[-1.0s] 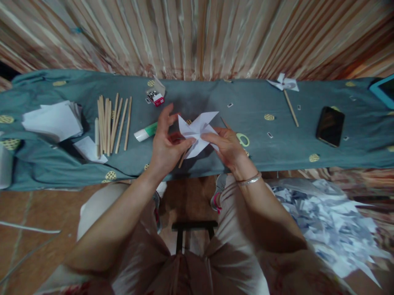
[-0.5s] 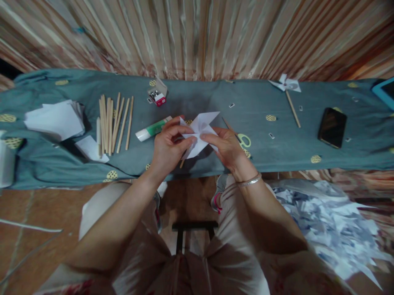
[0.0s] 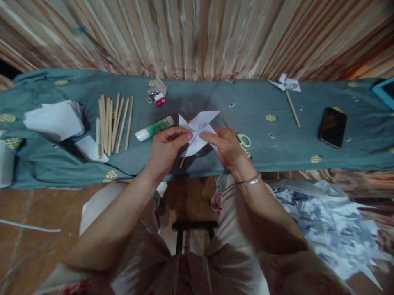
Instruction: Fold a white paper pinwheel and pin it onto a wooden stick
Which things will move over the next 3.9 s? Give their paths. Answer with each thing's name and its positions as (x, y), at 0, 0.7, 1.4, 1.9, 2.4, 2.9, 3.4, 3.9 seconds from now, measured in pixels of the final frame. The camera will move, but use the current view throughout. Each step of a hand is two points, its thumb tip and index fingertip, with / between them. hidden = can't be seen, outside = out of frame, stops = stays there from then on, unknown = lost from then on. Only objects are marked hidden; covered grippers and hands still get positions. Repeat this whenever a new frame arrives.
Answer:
white paper pinwheel: (198, 133) (198, 133) (197, 132) (197, 132) (198, 132) (197, 131) (196, 126) (186, 125)
left hand: (196, 135)/(191, 136) (195, 135)/(192, 138) (196, 136)/(190, 137) (195, 136)/(190, 137) (195, 135)/(190, 136) (193, 136)/(189, 136) (193, 133)/(185, 122) (189, 130)/(186, 128)
right hand: (198, 135)/(199, 135) (197, 136)/(199, 137) (196, 137)/(196, 136) (197, 137)/(196, 135) (197, 137)/(196, 137) (195, 137)/(195, 136) (193, 131)/(192, 128) (186, 130)/(185, 122)

